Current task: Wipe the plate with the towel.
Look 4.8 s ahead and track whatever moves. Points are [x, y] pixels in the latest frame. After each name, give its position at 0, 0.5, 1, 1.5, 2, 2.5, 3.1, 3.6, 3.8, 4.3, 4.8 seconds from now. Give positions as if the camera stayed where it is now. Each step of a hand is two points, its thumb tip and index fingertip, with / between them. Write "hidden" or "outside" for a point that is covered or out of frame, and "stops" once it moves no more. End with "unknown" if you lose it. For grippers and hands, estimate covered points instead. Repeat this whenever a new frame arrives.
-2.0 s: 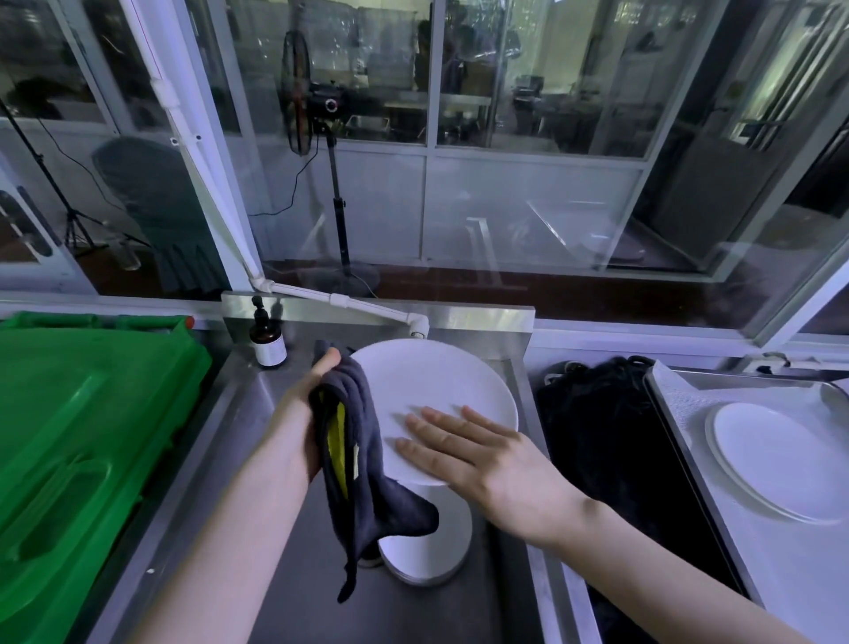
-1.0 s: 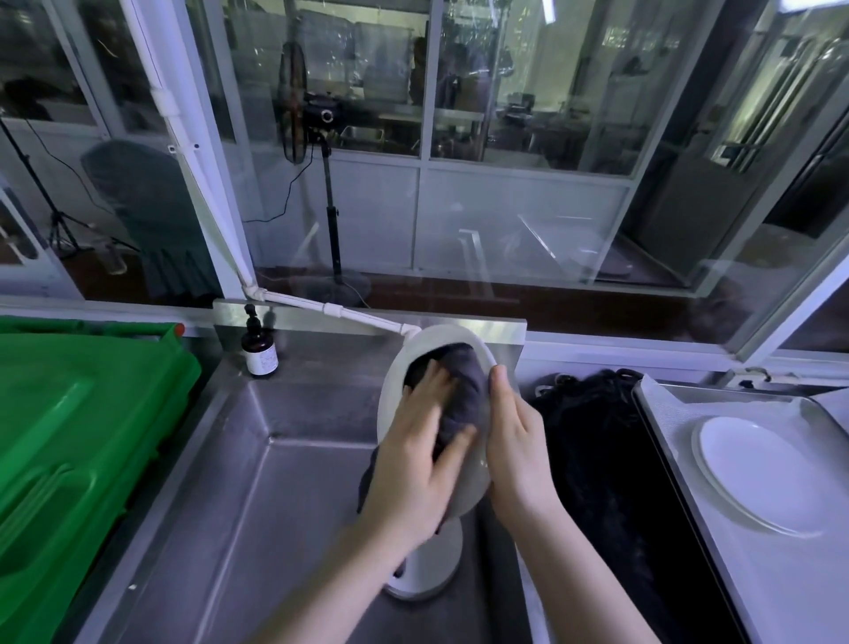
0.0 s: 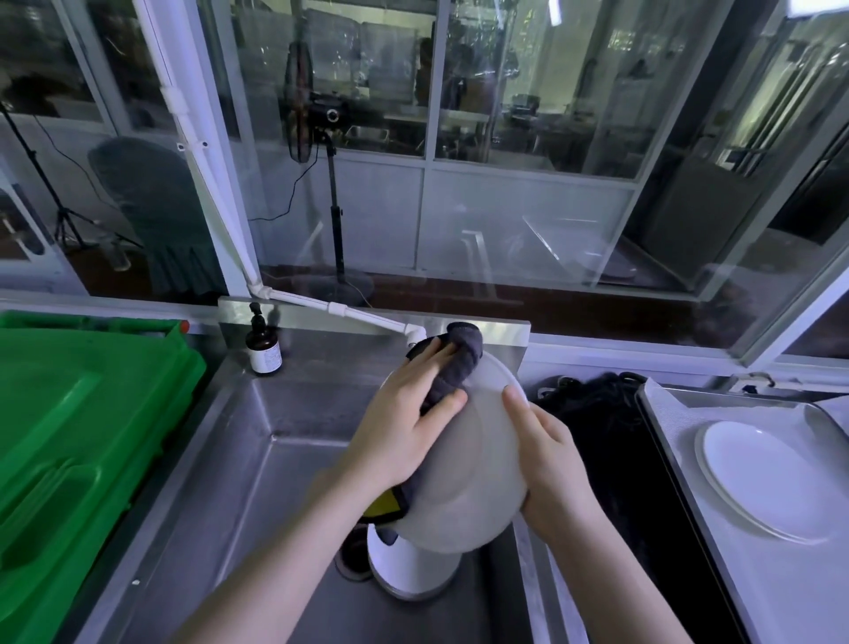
white plate: [455, 450] [476, 424] [485, 391] [458, 400] [440, 409] [474, 399] [478, 395] [504, 419] [522, 410] [599, 445] [685, 437]
gray and yellow towel: [424, 405] [416, 420] [449, 446] [472, 444] [468, 469] [444, 479] [471, 469] [445, 492] [489, 444] [537, 506] [612, 480]
left hand: [461, 392]/[459, 345] [436, 396]/[431, 363] [469, 470]/[459, 411] [489, 459]/[499, 414] [491, 442]/[505, 402] [442, 414]/[437, 370] [489, 435]/[487, 390] [431, 393]/[423, 353] [500, 452]/[503, 401] [532, 422]/[523, 378] [615, 490]/[621, 469]
right hand: [504, 392]/[470, 409] [533, 384]/[510, 367] [562, 370]/[538, 360] [530, 386]/[468, 386] [503, 397]/[466, 393] [549, 379]/[508, 370] [558, 380]/[502, 374] [584, 400]/[541, 387] [611, 398]/[560, 385] [678, 430]/[627, 411] [782, 431]/[738, 413]

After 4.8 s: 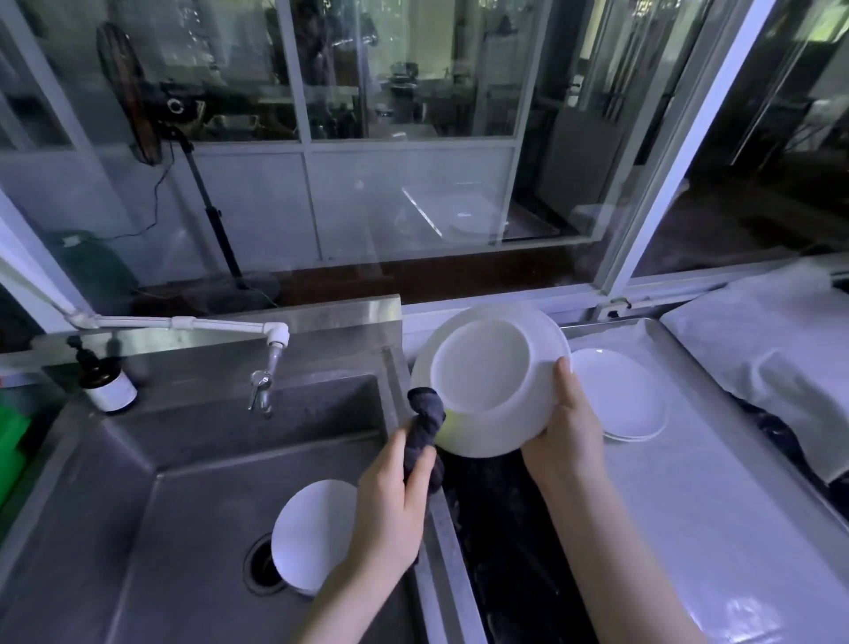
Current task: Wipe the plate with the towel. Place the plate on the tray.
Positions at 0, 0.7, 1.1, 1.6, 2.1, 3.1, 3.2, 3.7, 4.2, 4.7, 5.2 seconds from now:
white plate: [491, 380] [543, 440] [601, 427] [632, 400] [624, 391] [613, 391] stops
gray and yellow towel: [423, 438] [461, 498] [534, 507] [587, 470] [586, 459] [564, 450] [558, 448] [415, 454] [277, 483] [232, 514] [253, 575]
left hand: [426, 447]/[430, 426] [507, 408]/[498, 424] [543, 420]/[542, 416] [601, 401]/[597, 402] [581, 402]/[601, 393] [564, 392]/[555, 378] [547, 389]/[541, 374] [385, 422]/[356, 392] [279, 494]/[272, 466] [228, 502]/[215, 484] [252, 534]/[262, 540]
right hand: [559, 355]/[535, 347] [528, 490]/[507, 444] [660, 433]/[660, 407] [693, 415]/[688, 389] [672, 403]/[665, 380] [666, 396]/[658, 381] [637, 392]/[632, 383] [437, 439]/[436, 447] [282, 454]/[270, 440] [318, 487]/[318, 481] [356, 518]/[367, 505]

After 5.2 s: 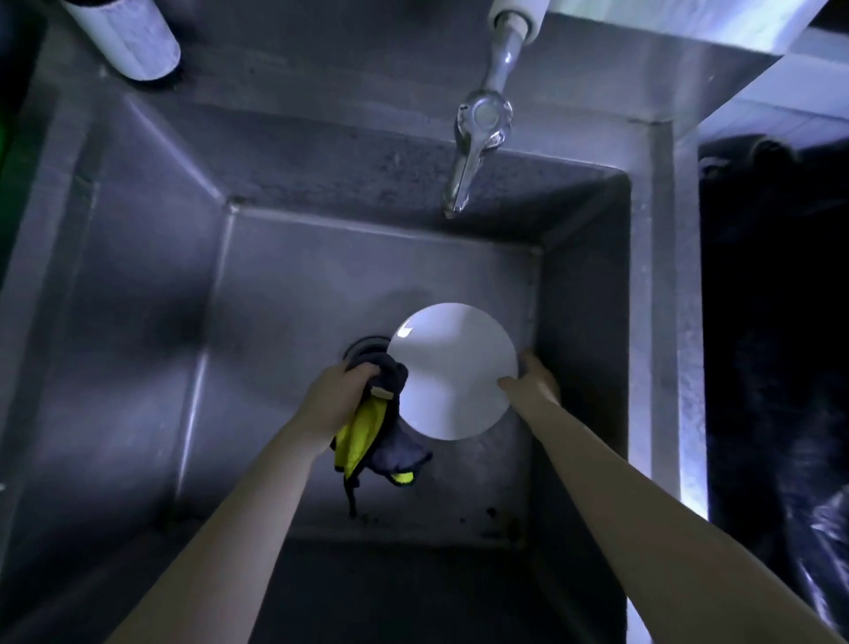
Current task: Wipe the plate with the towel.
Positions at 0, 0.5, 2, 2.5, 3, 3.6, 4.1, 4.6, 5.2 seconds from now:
gray and yellow towel: [375, 425] [388, 414] outside outside outside [46, 416] [110, 488] hidden hidden
white plate: [451, 370] [452, 371] [643, 614] outside hidden hidden outside hidden hidden
left hand: [376, 371]/[386, 378] [385, 374]/[395, 377] outside outside outside/[304, 475] [167, 467]/[160, 236] [301, 429]/[333, 192] unknown
right hand: [503, 378]/[514, 358] [497, 367]/[513, 364] outside/[846, 571] outside unknown

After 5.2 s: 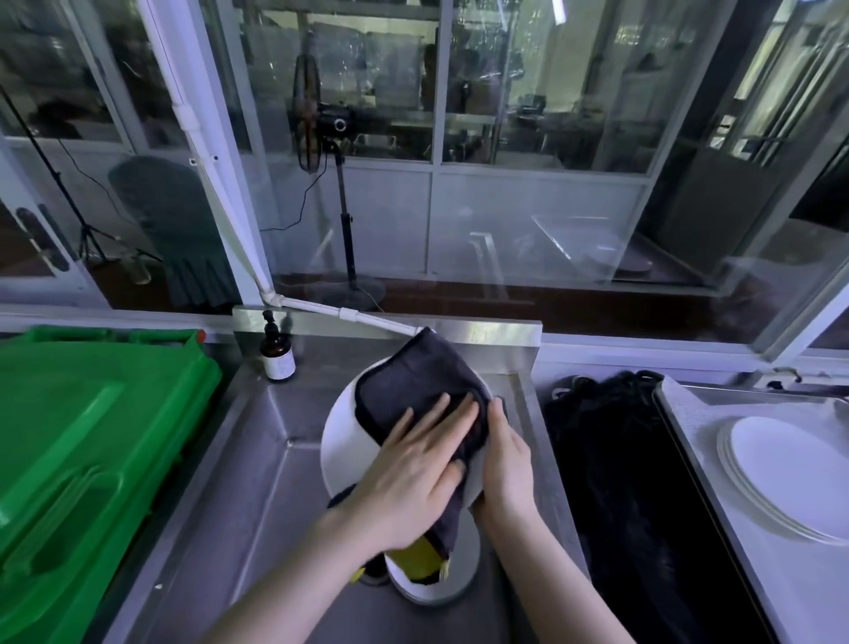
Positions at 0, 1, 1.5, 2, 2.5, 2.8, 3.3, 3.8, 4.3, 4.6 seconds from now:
gray and yellow towel: [414, 432] [396, 478] [414, 470] [397, 473] [364, 468] [389, 478] [388, 478] [383, 462] [363, 466] [386, 477]
white plate: [406, 438] [444, 432] [454, 421] [437, 417] [437, 461] [432, 436] [430, 436] [426, 403] [437, 461] [436, 417]
left hand: [456, 458]/[474, 397] [384, 401]/[373, 384] [388, 384]/[380, 371] [378, 384]/[370, 377] [415, 400]/[404, 373] [372, 401]/[363, 393] [372, 401]/[360, 385] [356, 366]/[352, 369] [412, 400]/[403, 379] [377, 398]/[367, 389]
right hand: [489, 396]/[462, 400] [491, 382]/[477, 396] [504, 372]/[491, 385] [494, 374]/[481, 384] [443, 380]/[453, 400] [485, 379]/[484, 413] [477, 373]/[488, 413] [497, 369]/[481, 395] [429, 387]/[444, 406] [487, 359]/[474, 372]

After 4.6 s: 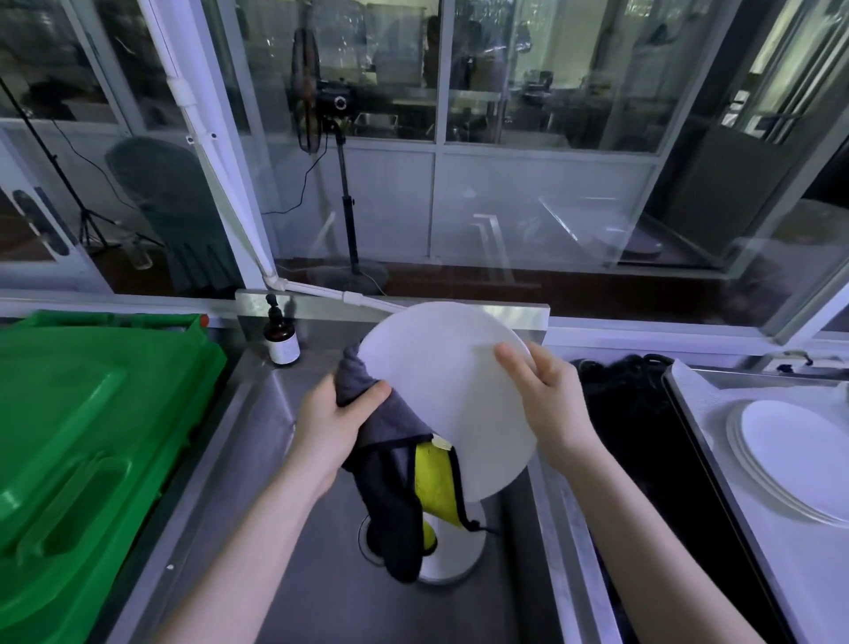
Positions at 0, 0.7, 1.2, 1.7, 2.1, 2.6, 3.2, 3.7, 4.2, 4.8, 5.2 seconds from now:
gray and yellow towel: [395, 462] [377, 456] [415, 456] [381, 443] [364, 455] [406, 472] [372, 450] [363, 483] [405, 456] [358, 468] [343, 396]
white plate: [446, 402] [453, 434] [433, 376] [450, 432] [430, 425] [431, 402] [438, 428] [443, 465] [419, 386] [427, 402] [441, 408]
left hand: [385, 383]/[374, 374] [399, 384]/[387, 371] [369, 368]/[365, 375] [395, 370]/[385, 366] [380, 378]/[361, 377] [363, 389]/[362, 400] [379, 370]/[370, 370] [392, 400]/[378, 401] [358, 393]/[357, 401] [358, 368]/[362, 383] [310, 351]/[307, 354]
right hand: [498, 343]/[485, 356] [471, 361]/[479, 389] [504, 355]/[488, 363] [458, 355]/[493, 390] [461, 359]/[467, 381] [498, 367]/[489, 410] [465, 358]/[495, 405] [448, 390]/[454, 398] [489, 376]/[466, 384] [456, 437]/[432, 423] [457, 388]/[499, 436]

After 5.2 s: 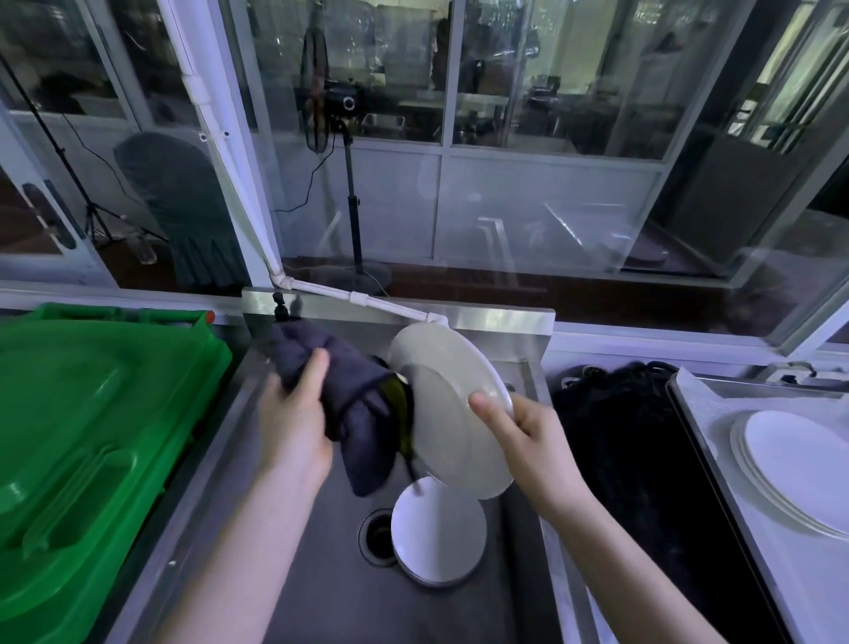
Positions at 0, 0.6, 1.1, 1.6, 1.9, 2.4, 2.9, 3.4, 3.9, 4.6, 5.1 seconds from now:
gray and yellow towel: [352, 396] [424, 373] [420, 381] [393, 442] [425, 360] [404, 416] [457, 416] [449, 409] [437, 472] [444, 451] [437, 472]
white plate: [451, 410] [447, 425] [453, 427] [477, 420] [456, 439] [483, 393] [471, 395] [460, 400] [467, 426] [486, 394] [480, 403]
left hand: [320, 350]/[316, 354] [422, 344]/[431, 314] [438, 363]/[438, 323] [396, 391]/[403, 373] [450, 374]/[455, 330] [411, 430]/[408, 388] [491, 469]/[503, 429] [478, 447]/[488, 403] [424, 391]/[427, 362] [448, 426]/[453, 387] [423, 408]/[425, 370]
right hand: [467, 391]/[508, 440] [487, 369]/[492, 432] [493, 367]/[503, 436] [537, 360]/[522, 420] [492, 365]/[491, 422] [553, 348]/[524, 369] [551, 359]/[517, 378] [522, 369]/[482, 379] [512, 387]/[482, 438] [554, 351]/[518, 373] [546, 356]/[515, 396]

